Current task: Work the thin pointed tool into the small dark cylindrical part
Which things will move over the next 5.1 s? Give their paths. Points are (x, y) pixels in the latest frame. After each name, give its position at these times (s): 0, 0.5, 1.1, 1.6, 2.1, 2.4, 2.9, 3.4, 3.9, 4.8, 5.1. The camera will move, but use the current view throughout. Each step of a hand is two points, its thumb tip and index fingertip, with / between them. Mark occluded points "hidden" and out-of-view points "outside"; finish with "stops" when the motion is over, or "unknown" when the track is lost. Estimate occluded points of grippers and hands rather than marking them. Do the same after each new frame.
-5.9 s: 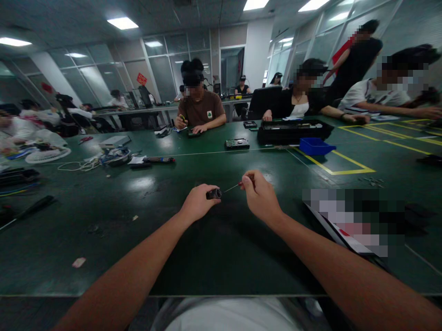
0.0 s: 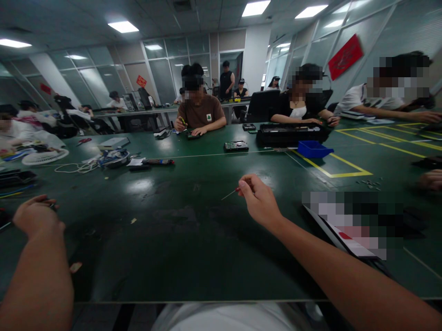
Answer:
small dark cylindrical part: (51, 205) (85, 194) (126, 181) (213, 192) (214, 196) stops

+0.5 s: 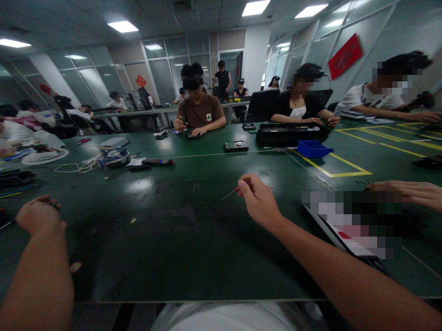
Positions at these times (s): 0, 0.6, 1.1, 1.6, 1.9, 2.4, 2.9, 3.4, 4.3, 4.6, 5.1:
small dark cylindrical part: (84, 194) (125, 181) (213, 192) (213, 195) stops

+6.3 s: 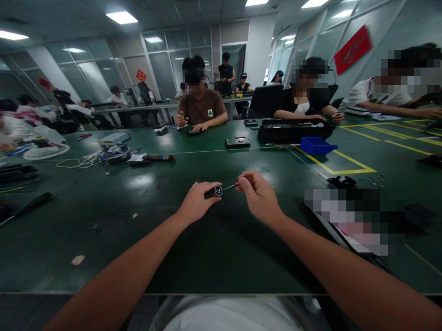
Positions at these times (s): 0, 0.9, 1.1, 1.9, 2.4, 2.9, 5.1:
small dark cylindrical part: (214, 191) (214, 193) (213, 192) (217, 203) (222, 211) (205, 190) hidden
left hand: (219, 197)/(222, 184) (219, 199)/(222, 187) (218, 198)/(220, 186) (226, 208)/(226, 203) (227, 215)/(230, 211) (212, 189)/(216, 189) unknown

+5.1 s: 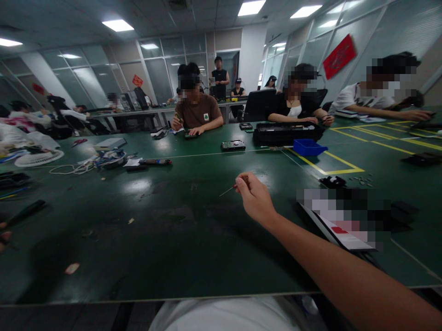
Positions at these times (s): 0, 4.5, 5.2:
small dark cylindrical part: hidden (49, 206) (157, 197)
right hand: (238, 179)/(235, 183) (233, 181)/(231, 184) (229, 184)/(229, 190)

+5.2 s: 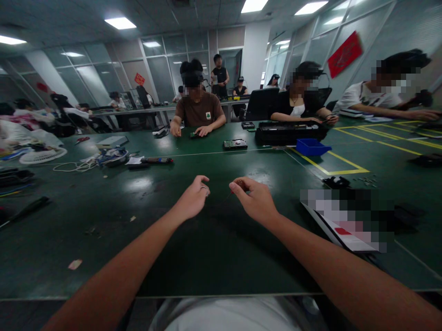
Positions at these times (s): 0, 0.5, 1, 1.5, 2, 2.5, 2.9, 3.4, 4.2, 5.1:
small dark cylindrical part: (159, 195) (213, 191) stops
left hand: (205, 189)/(209, 181) (215, 196)/(219, 187) stops
right hand: (232, 183)/(231, 189) (239, 180)/(235, 181) (237, 181)/(234, 180) (239, 177)/(237, 182) (235, 185)/(233, 186) (238, 178)/(236, 182) (243, 173)/(240, 180) (236, 177)/(236, 186) (238, 174)/(242, 191) (238, 181)/(234, 184)

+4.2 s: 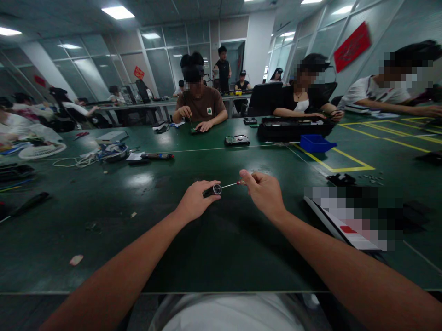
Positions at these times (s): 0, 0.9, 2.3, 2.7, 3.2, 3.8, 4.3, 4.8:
right hand: (241, 170)/(245, 188) (241, 177)/(236, 180) (240, 176)/(238, 179) (243, 173)/(240, 177) (241, 176)/(238, 178) (238, 177)/(235, 180) (243, 176)/(240, 179) (246, 174)/(243, 177)

